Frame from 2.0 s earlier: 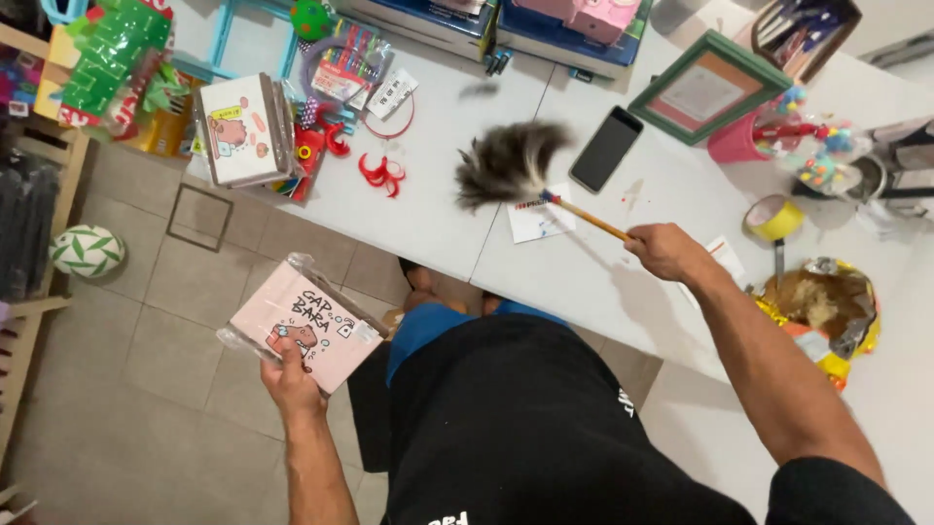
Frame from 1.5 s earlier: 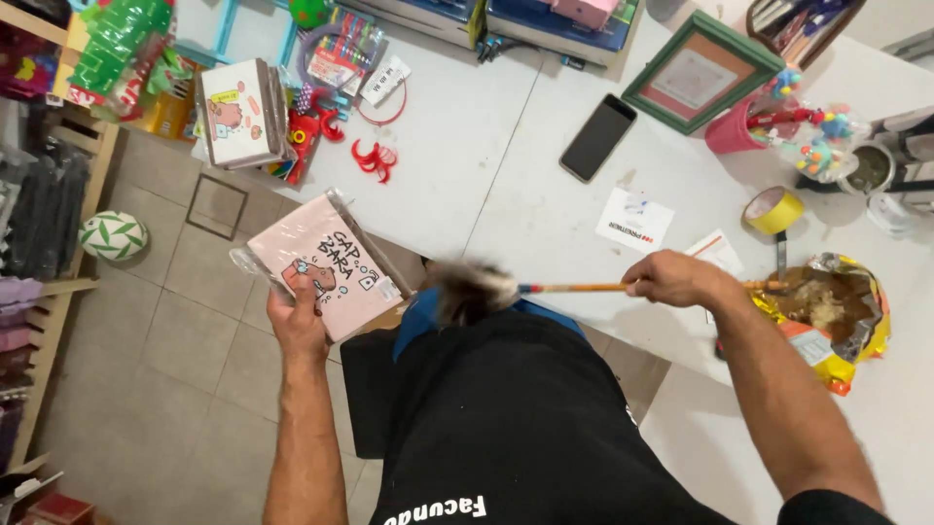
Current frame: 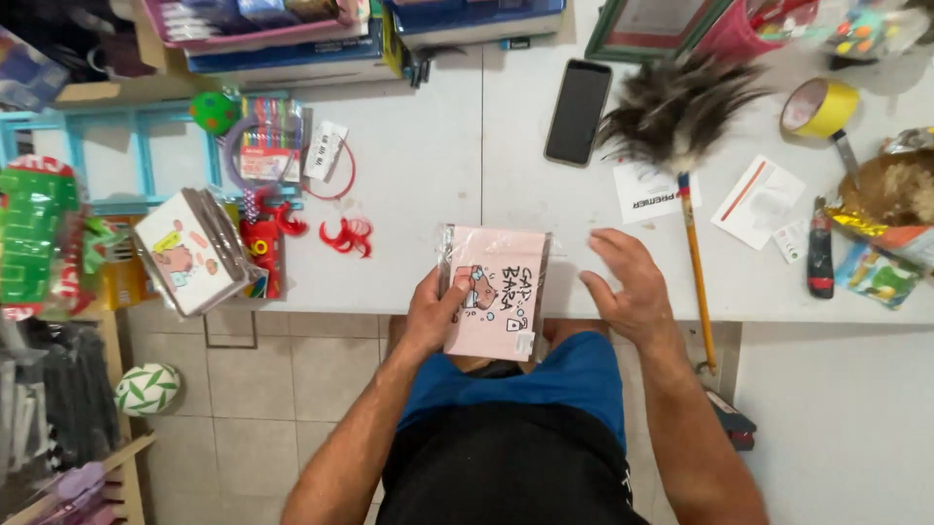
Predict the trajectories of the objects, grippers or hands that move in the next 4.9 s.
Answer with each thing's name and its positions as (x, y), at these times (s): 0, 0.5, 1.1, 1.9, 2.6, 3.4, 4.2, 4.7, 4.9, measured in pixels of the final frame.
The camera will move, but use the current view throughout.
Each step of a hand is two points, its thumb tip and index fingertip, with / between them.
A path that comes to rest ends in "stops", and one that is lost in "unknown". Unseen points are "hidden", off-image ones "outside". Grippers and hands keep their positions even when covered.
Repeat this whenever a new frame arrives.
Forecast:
pink capybara folding box: (495, 293) (474, 341) (480, 345) (506, 355) (511, 355) (518, 303) (520, 307) (525, 300) (525, 297)
clear plastic wrapper: (495, 290) (474, 340) (478, 345) (506, 355) (510, 355) (517, 303) (519, 307) (524, 300) (524, 297)
left hand: (472, 282)/(472, 280) (457, 330)/(456, 327) (437, 338)/(422, 306) (459, 342)/(459, 341) (455, 331)/(459, 334) (483, 313)/(475, 315) (476, 306)/(480, 314) (489, 322)/(489, 323) (489, 315)/(489, 317)
right hand: (588, 267)/(596, 241) (524, 311)/(522, 305) (493, 354)/(505, 299) (520, 354)/(526, 300) (526, 354)/(537, 300) (496, 317)/(501, 317) stops

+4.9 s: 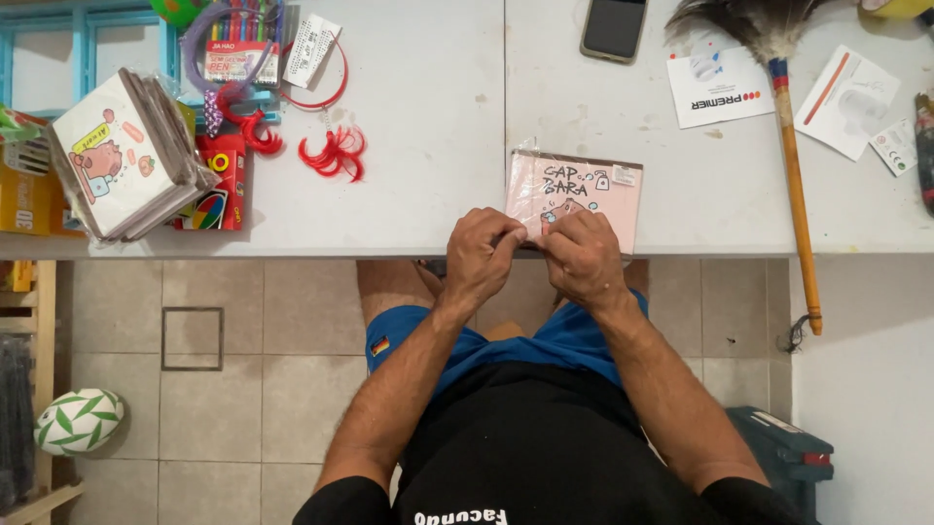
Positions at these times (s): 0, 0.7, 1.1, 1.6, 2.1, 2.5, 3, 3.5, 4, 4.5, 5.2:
left hand: (525, 230)/(525, 232) (518, 238)/(519, 231) (516, 244)/(522, 233) (513, 241)/(521, 246) (510, 240)/(516, 246) (512, 235)/(534, 229) (511, 237)/(530, 231) (507, 236)/(519, 230) (517, 225)/(512, 199) (502, 195)/(503, 200) (508, 178)/(501, 183)
right hand: (539, 235)/(542, 245) (534, 243)/(542, 248) (525, 243)/(531, 246) (541, 229)/(548, 233) (552, 225)/(565, 211) (554, 221)/(567, 190) (548, 219)/(547, 220) (555, 212)/(557, 216) (544, 230)/(535, 212) (528, 242)/(536, 221) (516, 255)/(538, 203)

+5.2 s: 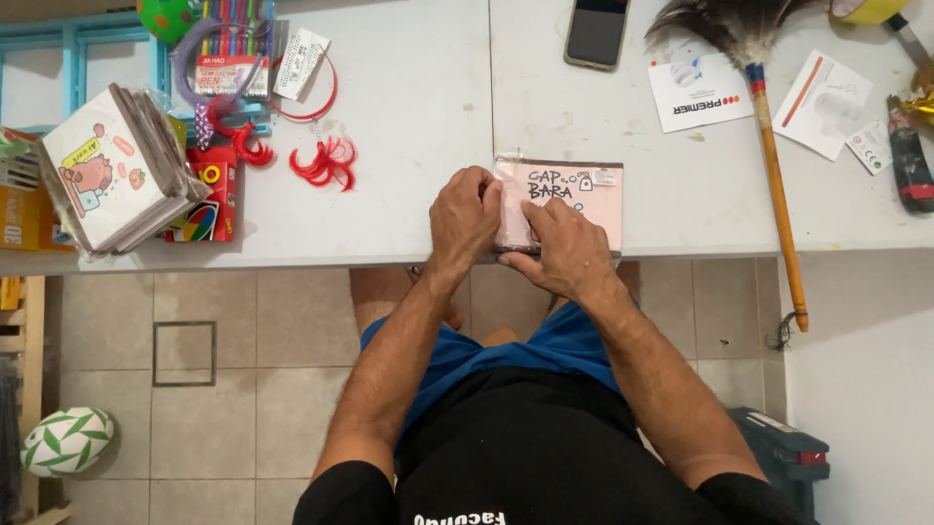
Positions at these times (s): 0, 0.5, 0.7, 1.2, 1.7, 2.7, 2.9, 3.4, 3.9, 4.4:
pink capybara folding box: (559, 209) (559, 210) (557, 212) (561, 213) (558, 202) (558, 204) (559, 206) (564, 209) (473, 258) (488, 236)
clear plastic wrapper: (558, 209) (557, 210) (556, 212) (560, 214) (552, 202) (553, 203) (554, 205) (559, 208) (469, 250) (483, 229)
torn strip of clear plastic: hidden hidden hidden hidden hidden hidden hidden hidden (781, 231) (697, 191)
left hand: (496, 187)/(489, 192) (510, 184)/(504, 186) (496, 176)/(493, 180) (513, 179)/(505, 167) (468, 170)/(459, 158) (495, 221)/(482, 171) (496, 222)/(485, 177) (497, 223)/(490, 182) (402, 210)/(399, 185) (411, 162)/(419, 164)
right hand: (506, 262)/(526, 211) (496, 265)/(524, 192) (497, 263)/(526, 191) (501, 264)/(527, 179) (511, 229)/(529, 195) (550, 224)/(553, 233) (553, 228)/(554, 232) (571, 229)/(568, 238) (798, 206)/(802, 213) (713, 191)/(707, 182)

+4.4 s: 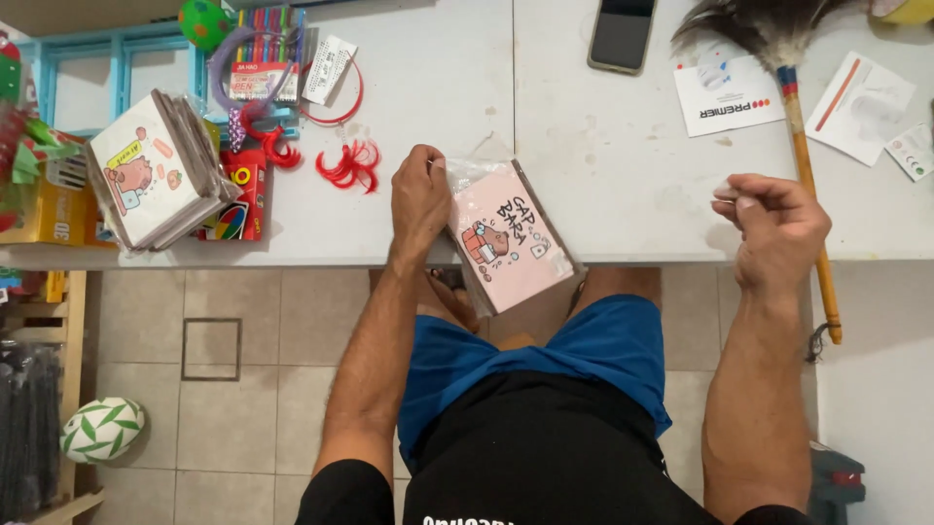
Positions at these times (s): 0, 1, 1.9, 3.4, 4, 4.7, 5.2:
pink capybara folding box: (509, 236) (512, 214) (512, 214) (465, 222) (580, 238) (557, 213) (561, 176)
clear plastic wrapper: (505, 229) (500, 202) (500, 202) (630, 189) (687, 146) stops
torn strip of clear plastic: (727, 194) (600, 263) (631, 214) stops
left hand: (436, 162)/(443, 164) (533, 248)/(527, 219) (530, 256)/(526, 240) (415, 232)/(413, 212) (527, 274)/(515, 266) (520, 229)/(499, 146) (493, 183)/(514, 161)
right hand: (745, 194)/(738, 184) (639, 251)/(644, 238) (594, 265)/(604, 237) (724, 179)/(707, 208) (602, 234)/(605, 172) (594, 210)/(607, 138) (608, 177)/(600, 138)

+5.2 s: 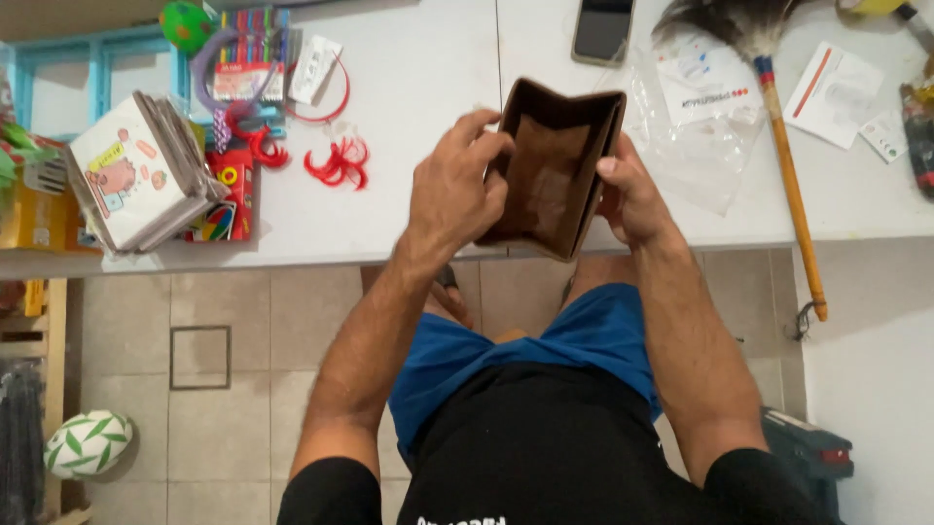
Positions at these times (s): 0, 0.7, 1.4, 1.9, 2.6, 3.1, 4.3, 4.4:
pink capybara folding box: (552, 168) (514, 173) (439, 216) (470, 196) (506, 213) (510, 203) stops
left hand: (485, 175)/(506, 152) (537, 227)/(537, 175) (507, 188)/(510, 156) (530, 224)/(528, 204) (546, 260)/(564, 206) (543, 261)/(541, 238) (507, 255)/(489, 236) (508, 251)/(488, 235)
right hand: (597, 167)/(588, 131) (553, 179)/(591, 92) (561, 276)/(543, 203) (527, 277)/(523, 210) (577, 223)/(548, 219) (532, 198)/(517, 181) (531, 167)/(541, 177) (534, 165)/(539, 177)

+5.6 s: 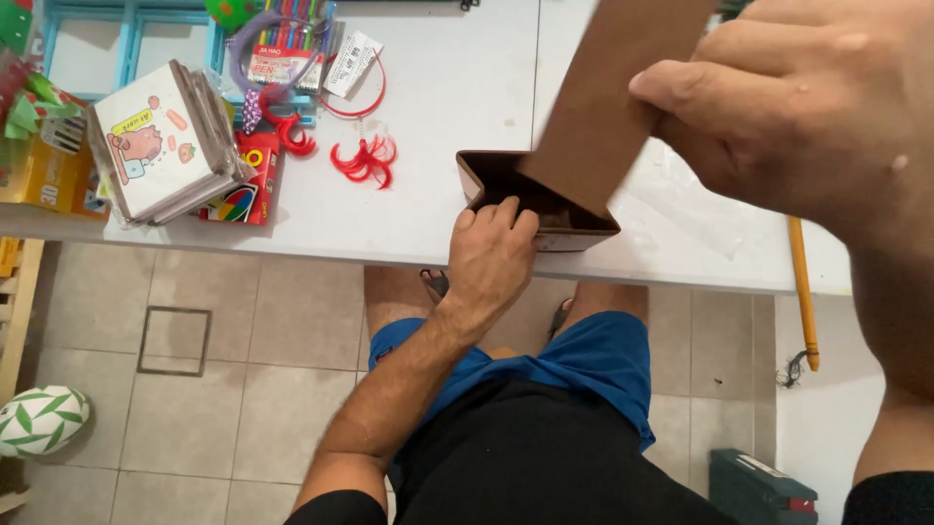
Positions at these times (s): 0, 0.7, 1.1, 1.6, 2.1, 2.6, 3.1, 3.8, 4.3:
brown divider panel: (620, 88) (525, 143) (526, 160) (537, 165) (535, 168) (531, 180) (534, 192) (536, 193) (523, 214)
left hand: (516, 235)/(522, 238) (544, 223)/(543, 222) (531, 227)/(539, 217) (535, 240)/(521, 228) (539, 237)/(525, 228) (538, 236)/(526, 223) (459, 197)/(460, 166) (458, 199)/(459, 168) (451, 232)/(449, 198)
right hand: (632, 92)/(649, 86) (553, 125)/(567, 110) (547, 147)/(571, 137) (557, 148)/(566, 148) (539, 154)/(549, 156) (521, 181)/(527, 175) (521, 186)/(526, 187) (533, 198)/(536, 183) (578, 209)/(587, 175)

